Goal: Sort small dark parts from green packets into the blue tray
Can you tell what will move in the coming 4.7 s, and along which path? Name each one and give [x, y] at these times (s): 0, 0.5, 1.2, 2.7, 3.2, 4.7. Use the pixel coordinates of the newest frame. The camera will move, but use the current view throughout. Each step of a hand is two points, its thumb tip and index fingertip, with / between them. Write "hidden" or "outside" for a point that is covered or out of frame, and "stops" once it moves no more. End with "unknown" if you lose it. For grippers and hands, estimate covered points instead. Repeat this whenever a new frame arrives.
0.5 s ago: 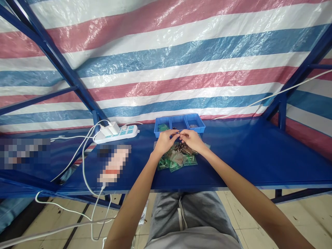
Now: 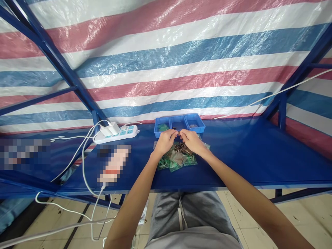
right hand: [181, 133]/[180, 138] [181, 133]/[180, 136] [180, 134]/[180, 139] [180, 135]/[180, 138] [180, 133]/[180, 136] [187, 139]/[188, 137]

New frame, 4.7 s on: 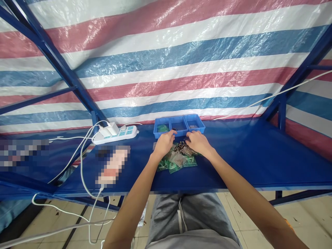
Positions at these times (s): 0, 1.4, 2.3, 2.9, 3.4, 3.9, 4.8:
left hand: [173, 136]/[177, 134] [178, 134]/[176, 136] [179, 136]/[177, 133] [179, 138]/[179, 136] [176, 135]/[178, 134] [176, 137]/[176, 127] [179, 139]/[181, 130]
right hand: [187, 140]/[188, 138] [181, 135]/[181, 134] [180, 134]/[180, 137] [180, 134]/[182, 138] [180, 133]/[180, 134] [185, 135]/[181, 132] [180, 134]/[179, 138]

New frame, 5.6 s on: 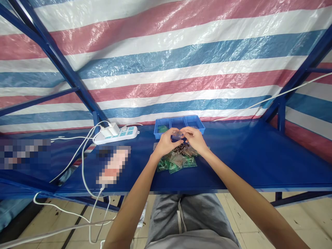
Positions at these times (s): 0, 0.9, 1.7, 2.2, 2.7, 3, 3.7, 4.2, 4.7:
small clear packet of brownish parts: [178, 133] [180, 130] [194, 127] stops
left hand: [182, 141]/[180, 132] [178, 134]/[176, 129] [176, 140]/[180, 139] [177, 140]/[180, 141] [181, 141]/[181, 141] [181, 140]/[180, 142] [177, 136]/[179, 139] stops
right hand: [183, 133]/[180, 132] [184, 132]/[184, 134] [185, 139]/[183, 138] [184, 142]/[182, 144] [182, 138]/[181, 140] [183, 138]/[181, 140] [180, 139]/[180, 142] [181, 137]/[181, 143] [182, 137]/[180, 140]

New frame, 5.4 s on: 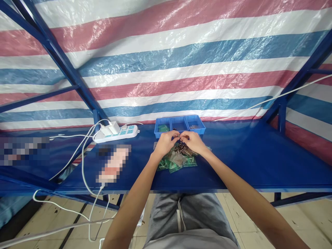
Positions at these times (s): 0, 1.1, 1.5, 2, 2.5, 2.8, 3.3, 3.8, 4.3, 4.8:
small clear packet of green parts: hidden hidden hidden hidden [192, 140] [192, 140] [191, 140] [187, 137] [185, 136] [182, 135]
left hand: [178, 138]/[181, 135] [179, 137]/[181, 135] [179, 136]/[181, 134] [177, 135]/[180, 131] [174, 135]/[178, 133] [175, 135]/[179, 134] [176, 136]/[179, 135] [166, 137]/[167, 136] [167, 143]/[168, 139] [169, 138]/[174, 138]
right hand: [183, 138]/[179, 140] [182, 138]/[181, 141] [181, 137]/[180, 141] [182, 135]/[181, 137] [190, 129]/[188, 130] [197, 136]/[199, 137] [192, 143]/[196, 139] [190, 139]/[194, 138] [188, 135]/[190, 135] [186, 134]/[188, 135]

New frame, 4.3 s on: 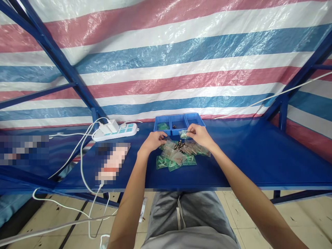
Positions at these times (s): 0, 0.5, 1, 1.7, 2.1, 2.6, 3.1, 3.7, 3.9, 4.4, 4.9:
small clear packet of green parts: [184, 134] [182, 134] [179, 133] [178, 133] [179, 133] [179, 132] [178, 131] [177, 134] [178, 131] stops
left hand: [166, 142]/[167, 137] [168, 137]/[173, 137] [174, 137]/[179, 131] [178, 140]/[177, 127] [177, 140]/[177, 129] [176, 138]/[177, 129] [174, 132]/[175, 133] [174, 132]/[173, 135] [174, 133]/[174, 129] [175, 136]/[177, 131] [174, 135]/[175, 124]
right hand: [187, 134]/[189, 134] [186, 133]/[187, 133] [182, 131]/[185, 130] [182, 132]/[182, 129] [183, 132]/[181, 128] [184, 130]/[181, 129] [180, 133]/[183, 136] [181, 132]/[181, 135] [181, 131]/[182, 134] [180, 131]/[181, 136] [182, 131]/[179, 132]

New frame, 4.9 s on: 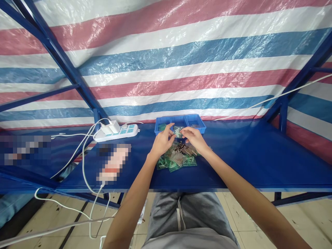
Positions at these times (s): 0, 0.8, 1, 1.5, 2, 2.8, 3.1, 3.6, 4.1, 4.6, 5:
small clear packet of green parts: [177, 131] [176, 131] [178, 132] [174, 130] [165, 128] stops
left hand: [175, 136]/[176, 125] [177, 137]/[177, 127] [178, 140]/[180, 130] [173, 132]/[176, 130] [164, 132]/[166, 128] [169, 134]/[172, 132] [171, 136]/[174, 132] [169, 136]/[174, 132] [178, 139]/[178, 138] [180, 140]/[178, 140] [177, 136]/[178, 137]
right hand: [182, 132]/[180, 133] [180, 136]/[180, 140] [180, 136]/[179, 139] [179, 136]/[175, 132] [181, 139]/[177, 141] [184, 143]/[179, 144] [182, 140]/[177, 140] [184, 135]/[181, 138] [184, 134]/[181, 136] [181, 136]/[179, 139] [180, 138]/[179, 141]

